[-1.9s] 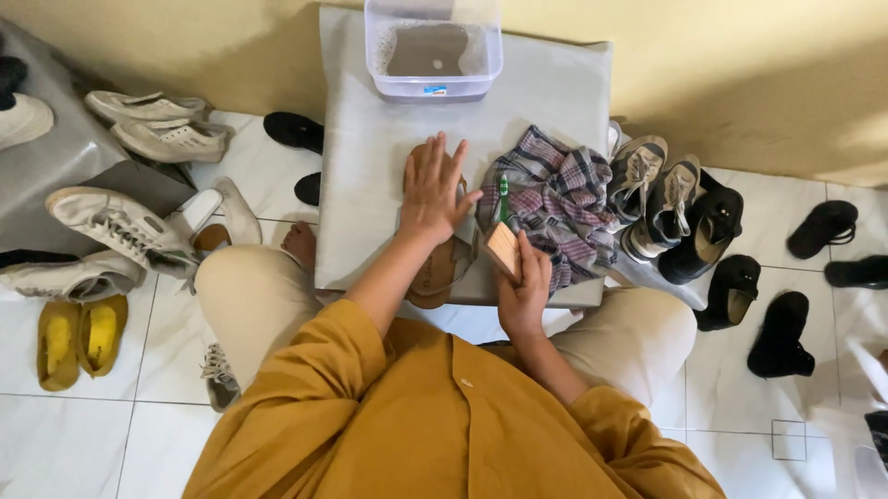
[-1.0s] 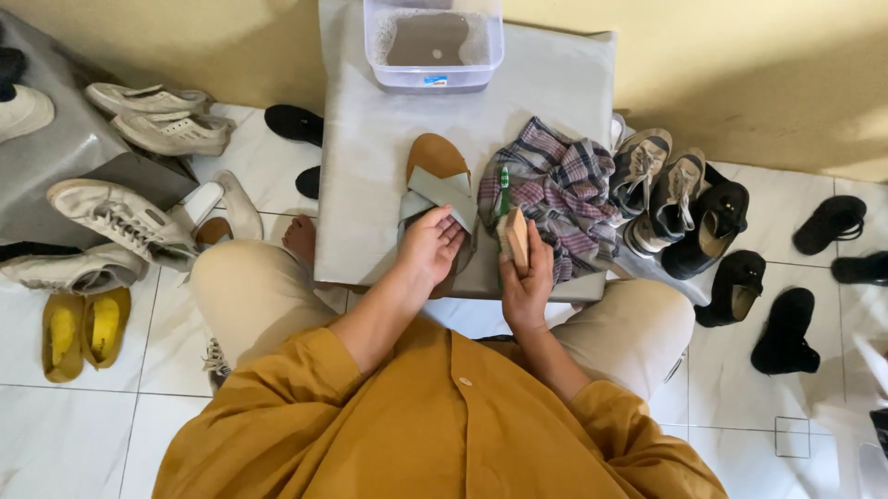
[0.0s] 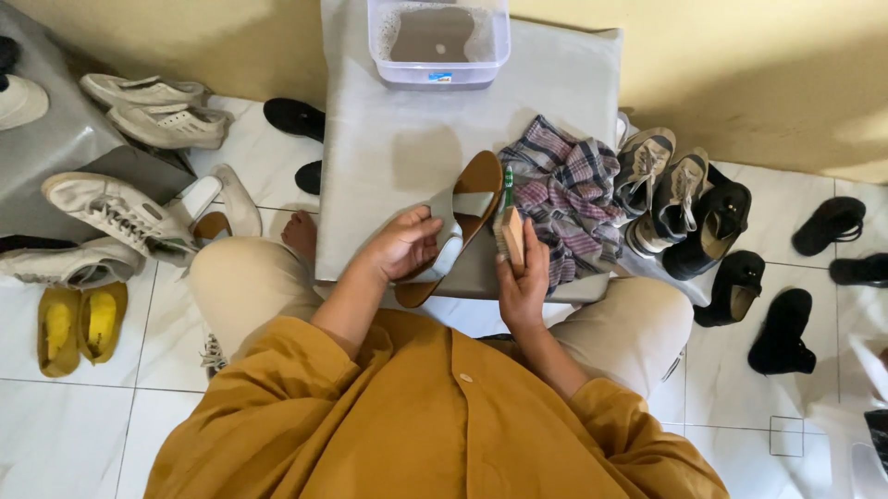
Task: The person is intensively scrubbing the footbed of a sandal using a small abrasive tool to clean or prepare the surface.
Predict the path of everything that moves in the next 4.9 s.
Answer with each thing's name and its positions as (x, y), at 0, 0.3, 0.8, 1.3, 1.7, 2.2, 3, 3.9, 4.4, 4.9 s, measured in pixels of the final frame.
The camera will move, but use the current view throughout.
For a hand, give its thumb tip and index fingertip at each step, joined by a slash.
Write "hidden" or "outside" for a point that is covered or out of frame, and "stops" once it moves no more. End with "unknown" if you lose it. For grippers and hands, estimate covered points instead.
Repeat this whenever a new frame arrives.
tan sandal with crossed grey-blue straps: (452, 230) (452, 235) (451, 246) (451, 245) (456, 241) (456, 240) (454, 245) (458, 243) (456, 246) (454, 250)
small wooden scrub brush: (511, 238) (485, 253) (451, 288) (452, 287) (456, 277) (476, 259) (479, 260) (459, 274) (475, 260) (459, 277)
left hand: (447, 221)/(430, 220) (454, 225)/(437, 224) (458, 229)/(442, 226) (458, 232)/(451, 224) (446, 221)/(453, 223) (422, 200)/(460, 220) (422, 199)/(436, 231) stops
right hand: (503, 258)/(532, 223) (481, 279)/(503, 237) (453, 306)/(452, 276) (455, 302)/(466, 264) (458, 295)/(468, 256) (477, 281)/(490, 248) (476, 281)/(488, 249) (465, 286)/(474, 255) (482, 271)/(485, 246) (471, 283)/(470, 261)

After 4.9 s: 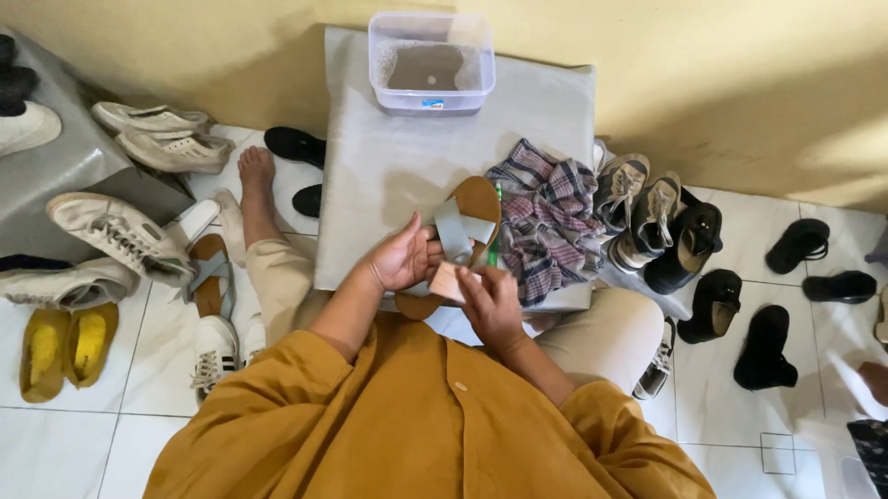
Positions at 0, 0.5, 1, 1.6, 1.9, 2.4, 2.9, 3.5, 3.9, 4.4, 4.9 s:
small wooden scrub brush: (452, 283) (456, 279) (469, 269) (460, 277) (451, 285) (470, 270) (453, 283) (467, 273) (467, 274) (446, 291) (462, 275)

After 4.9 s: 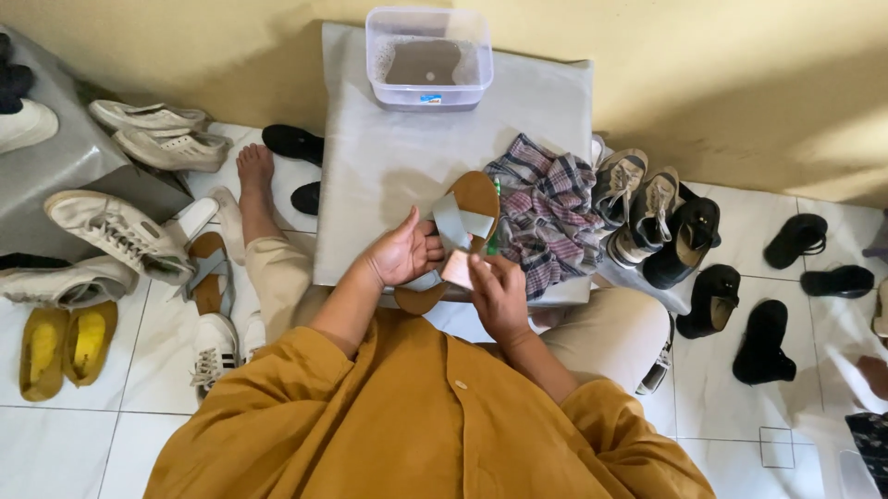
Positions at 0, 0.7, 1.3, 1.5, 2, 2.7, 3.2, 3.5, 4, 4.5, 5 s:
small wooden scrub brush: (462, 270) (459, 275) (449, 284) (468, 267) (448, 286) (504, 247) (516, 245) (524, 245) (513, 243) (480, 260) (493, 248)
left hand: (416, 203)/(430, 232) (418, 200)/(430, 231) (416, 202)/(435, 231) (417, 203)/(436, 231) (419, 202)/(434, 232) (464, 256)/(453, 238) (464, 269)/(453, 249) (452, 273)/(453, 239) (442, 252)/(450, 236) (432, 244)/(444, 230) (436, 248)/(445, 236)
right hand: (473, 279)/(472, 256) (470, 283)/(469, 259) (463, 286)/(458, 266) (476, 279)/(475, 255) (462, 289)/(454, 270) (500, 266)/(527, 237) (518, 264)/(537, 234) (522, 263)/(541, 233) (503, 265)/(521, 236) (482, 282)/(494, 250) (490, 269)/(506, 239)

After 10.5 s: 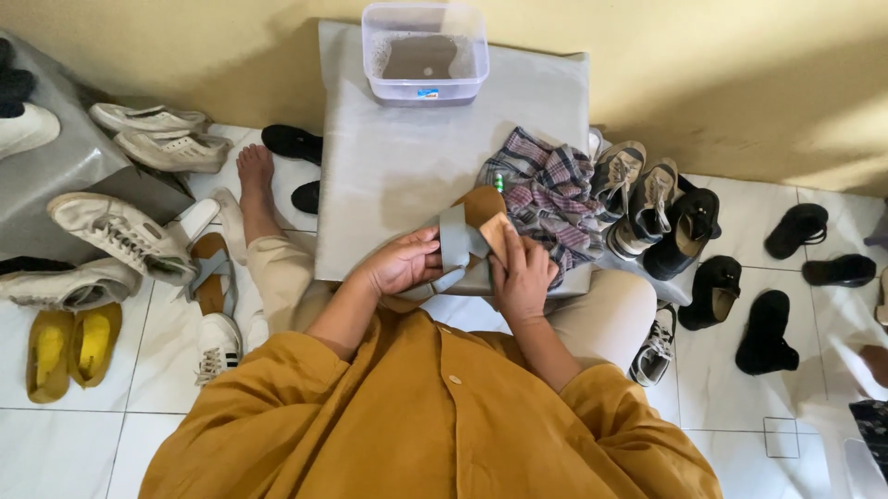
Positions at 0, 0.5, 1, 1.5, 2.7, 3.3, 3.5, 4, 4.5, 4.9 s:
small wooden scrub brush: (498, 238) (486, 245) (483, 246) (501, 237) (498, 239) (482, 248) (499, 238) (489, 242) (482, 248) (483, 247)
right hand: (488, 258)/(506, 229) (479, 266)/(495, 235) (477, 266)/(492, 234) (489, 258)/(507, 228) (487, 260)/(504, 229) (474, 269)/(487, 237) (487, 257)/(506, 228) (481, 264)/(497, 233) stops

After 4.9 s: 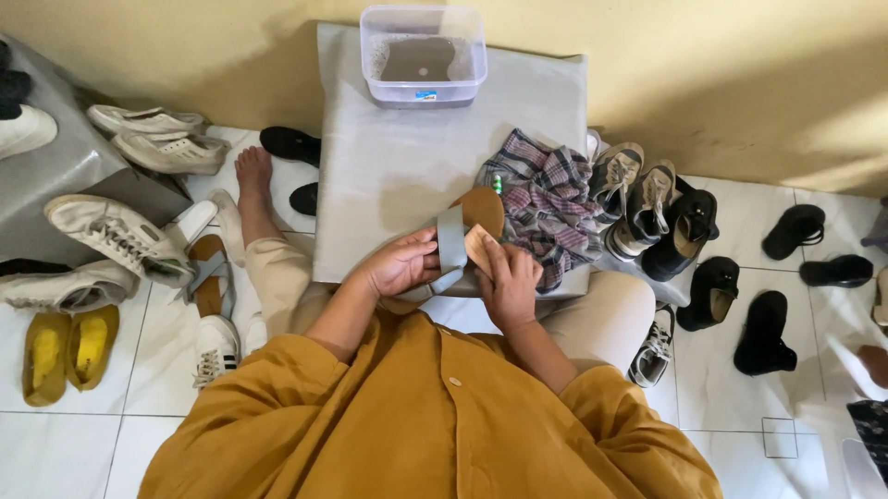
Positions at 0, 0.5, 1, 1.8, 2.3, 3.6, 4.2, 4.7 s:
tan sandal with crossed grey-blue straps: (447, 249) (447, 248) (448, 249) (446, 248) (444, 241) (428, 240) (431, 242) (434, 242)
small wooden scrub brush: (481, 248) (483, 244) (498, 239) (497, 240) (489, 234) (474, 243) (431, 256) (421, 255)
left hand: (437, 246)/(451, 224) (436, 245)/(452, 225) (436, 246)/(451, 226) (429, 239)/(428, 227) (438, 225)/(441, 223) (457, 287)/(455, 257) (471, 280)/(475, 262) (478, 284)/(467, 284)
right hand: (475, 268)/(490, 237) (477, 265)/(493, 233) (487, 259)/(504, 230) (488, 261)/(506, 229) (482, 263)/(496, 227) (474, 266)/(485, 236) (437, 280)/(442, 245) (433, 276)/(435, 241)

